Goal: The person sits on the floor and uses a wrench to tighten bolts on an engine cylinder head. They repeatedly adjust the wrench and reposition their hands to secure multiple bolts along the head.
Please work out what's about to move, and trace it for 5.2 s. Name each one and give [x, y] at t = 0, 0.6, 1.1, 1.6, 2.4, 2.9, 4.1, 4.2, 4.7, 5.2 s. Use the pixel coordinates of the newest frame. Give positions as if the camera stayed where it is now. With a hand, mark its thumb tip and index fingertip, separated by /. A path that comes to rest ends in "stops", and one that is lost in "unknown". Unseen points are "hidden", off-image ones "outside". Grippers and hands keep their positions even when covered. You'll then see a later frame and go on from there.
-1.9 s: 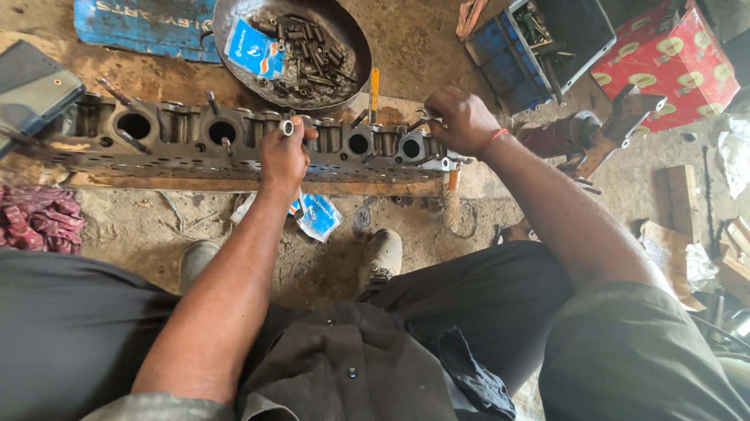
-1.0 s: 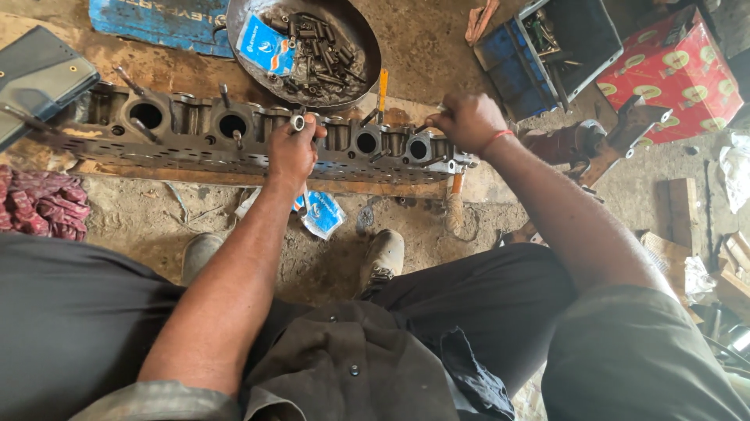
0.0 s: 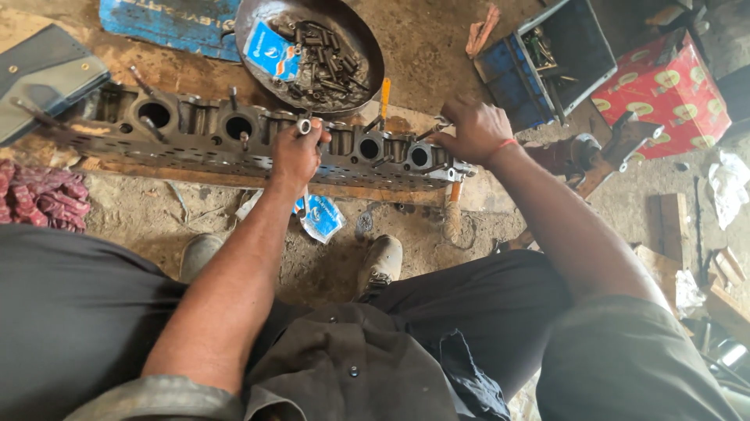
long silver ring spanner: [305, 168] [313, 146] [382, 200] [373, 192] [375, 196] [408, 175] [404, 190] [403, 212] [429, 200] [430, 238]
short silver combination spanner: hidden hidden hidden hidden [481, 98] [457, 109] [457, 156] [453, 156] [443, 166] [426, 171]
left hand: [320, 119]/[327, 139] [329, 137]/[323, 129] [386, 198]/[386, 215] [378, 176]/[389, 187] [399, 175]/[393, 188] [424, 134]/[428, 124] [420, 162]/[420, 154] [420, 178]/[420, 178] [432, 155]/[449, 162] [428, 173]/[435, 174]
right hand: [432, 139]/[447, 122] [428, 131]/[448, 125] [429, 130]/[445, 131] [434, 127]/[436, 119] [482, 79]/[477, 84] [467, 91]/[476, 87] [467, 183]/[465, 151] [460, 188]/[457, 151] [426, 211]/[428, 199] [425, 209]/[431, 194]

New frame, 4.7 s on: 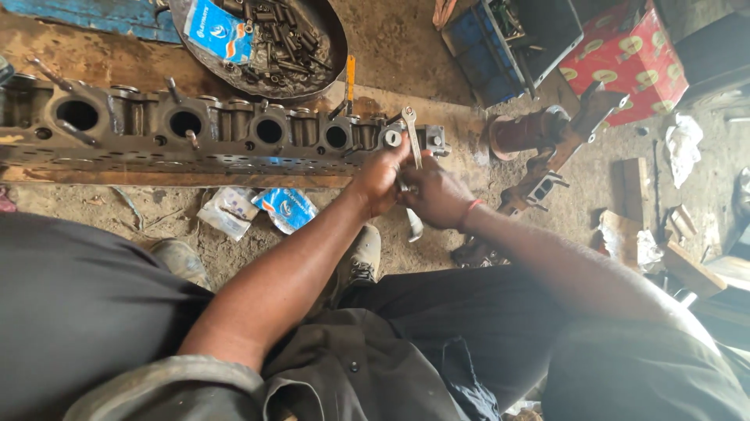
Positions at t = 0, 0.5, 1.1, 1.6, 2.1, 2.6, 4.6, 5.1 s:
long silver ring spanner: [404, 187] [407, 226] [486, 155] [463, 119] [466, 120] [466, 130] [474, 152] [412, 68]
short silver combination spanner: [416, 150] [399, 156] [397, 150] [398, 149] [403, 153] [397, 172] [359, 165] [358, 165]
small metal nut: [408, 113] [407, 113] [407, 113] [413, 113] [417, 117] [419, 115] [430, 128] [425, 123]
left hand: [404, 139]/[422, 146] [401, 157]/[408, 158] [403, 140]/[411, 144] [407, 129]/[414, 132] [411, 127]/[421, 128] [420, 146]/[418, 155] [370, 149]/[366, 161] [370, 149]/[365, 163]
right hand: [401, 199]/[403, 186] [401, 196]/[405, 179] [466, 145]/[465, 143] [427, 107]/[424, 113] [460, 124]/[473, 128] [460, 131]/[473, 140] [490, 192]/[489, 158] [394, 2]/outside

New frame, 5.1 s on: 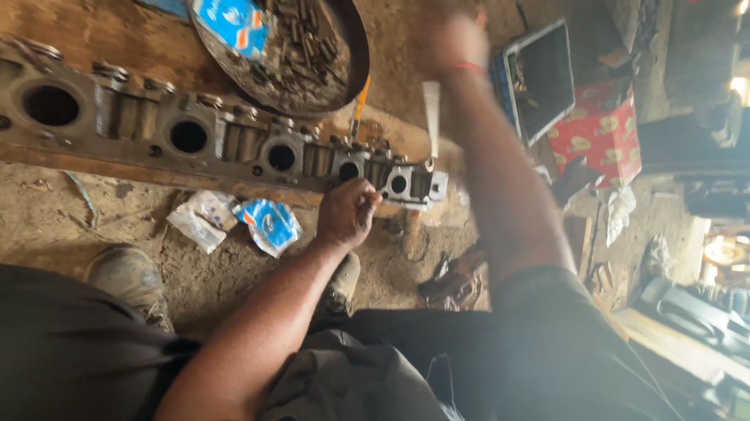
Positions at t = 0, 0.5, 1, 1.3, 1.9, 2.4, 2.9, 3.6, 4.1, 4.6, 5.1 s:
long silver ring spanner: [431, 108] [410, 220] [473, 178] [428, 224] [474, 167] [405, 200] [404, 123] [392, 170] [388, 167] [458, 119] [477, 165]
left hand: [382, 193]/[371, 200] [382, 193]/[370, 198] [384, 191]/[372, 198] [382, 192]/[369, 199] [382, 194]/[372, 200] [383, 190]/[371, 192] [383, 196]/[372, 203] [369, 208]/[383, 197] [381, 201]/[367, 184] [389, 202]/[370, 202] [385, 201]/[371, 183]
right hand: [431, 39]/[437, 24] [399, 261]/[395, 256] [495, 162]/[499, 161] [419, 279]/[423, 273] [490, 147]/[496, 144] [357, 245]/[364, 244] [335, 45]/[346, 31] [306, 179]/[330, 175] [294, 167]/[325, 163] [456, 32]/[464, 35] [501, 154]/[509, 155]

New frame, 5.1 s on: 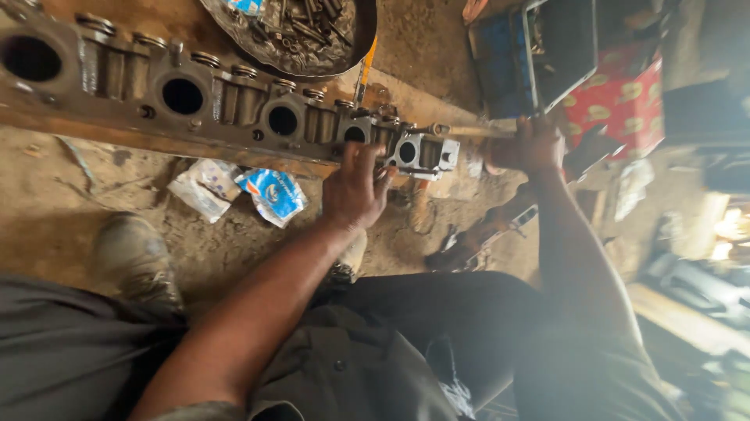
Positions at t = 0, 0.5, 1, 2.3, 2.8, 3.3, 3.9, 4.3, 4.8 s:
long silver ring spanner: [490, 133] [478, 119] [479, 123] [486, 100] [384, 52] [354, 50] [347, 50] [346, 51] [350, 56]
short silver combination spanner: [380, 175] [380, 213] [404, 167] [405, 163] [381, 151] [362, 161] [354, 156] stops
engine cylinder head: [239, 117] [224, 110] [224, 110] [231, 115] stops
small metal nut: [438, 129] [419, 111] [421, 115] [458, 151] [430, 123] [436, 117] [433, 117] stops
left hand: [393, 168]/[378, 149] [396, 188]/[398, 190] [418, 145]/[418, 169] [424, 155]/[414, 167] [397, 81]/[398, 99] [372, 82]/[378, 101] [363, 81]/[373, 102] stops
right hand: [516, 121]/[523, 122] [511, 115]/[516, 120] [513, 117]/[517, 120] [492, 20]/[497, 11] [430, 104]/[443, 103] [426, 123]/[427, 110] [430, 116]/[440, 108] [423, 107]/[438, 119] [418, 118]/[439, 118]

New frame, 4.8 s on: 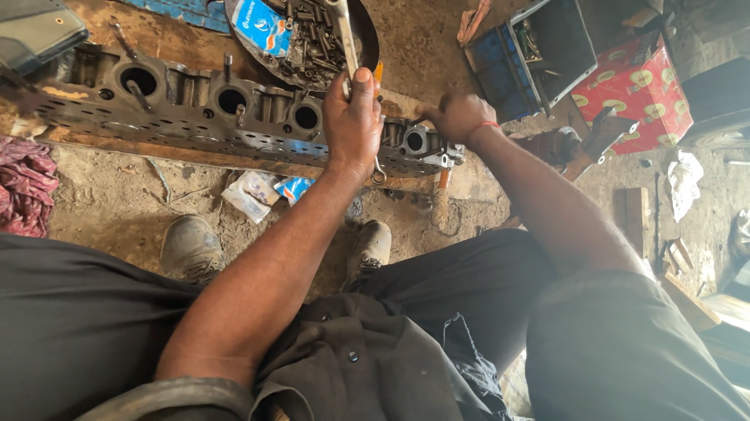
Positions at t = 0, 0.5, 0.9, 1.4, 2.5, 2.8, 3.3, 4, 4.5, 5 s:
left hand: [362, 71]/[374, 85] [362, 69]/[374, 86] [362, 72]/[375, 87] [369, 75]/[379, 88] [364, 68]/[374, 79] [367, 66]/[376, 82] [370, 74]/[377, 85] [370, 53]/[380, 73] [368, 51]/[379, 72] [372, 70]/[380, 83]
right hand: [420, 114]/[440, 114] [425, 148]/[443, 165] [433, 156]/[441, 148] [433, 151]/[443, 148] [424, 115]/[436, 115] [423, 115]/[437, 112] [433, 118]/[440, 110] [427, 109]/[437, 109] [429, 110]/[435, 107] [432, 117]/[428, 115]

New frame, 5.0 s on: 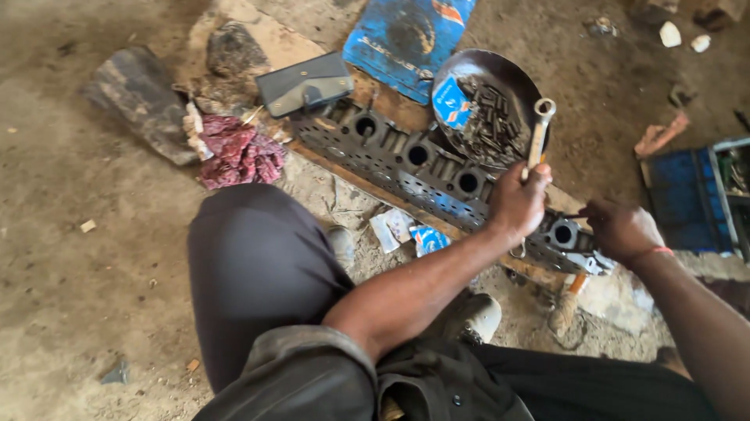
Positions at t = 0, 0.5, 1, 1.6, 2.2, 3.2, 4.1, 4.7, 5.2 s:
long silver ring spanner: [534, 154] [532, 155] [534, 160] [529, 158] [536, 164] [537, 164] [540, 174] stops
short silver combination spanner: [521, 214] [515, 218] [518, 219] [515, 220] [521, 218] [524, 222] [524, 228] stops
small metal nut: [588, 214] [591, 217] [591, 216] [592, 215] [593, 213] [604, 213] stops
left hand: [549, 164]/[550, 176] [540, 171]/[544, 177] [542, 173]/[544, 186] [537, 173]/[540, 186] [549, 168]/[549, 186] [552, 170]/[550, 187] [552, 183]/[554, 200] [548, 186]/[549, 201] [546, 185]/[547, 201]
right hand: [589, 219]/[584, 215] [588, 213]/[604, 217] [622, 199]/[611, 223] [586, 215]/[599, 223] [584, 216]/[593, 214] [594, 219]/[603, 208] [588, 223]/[600, 221] [589, 223]/[598, 219] [584, 226]/[603, 217]

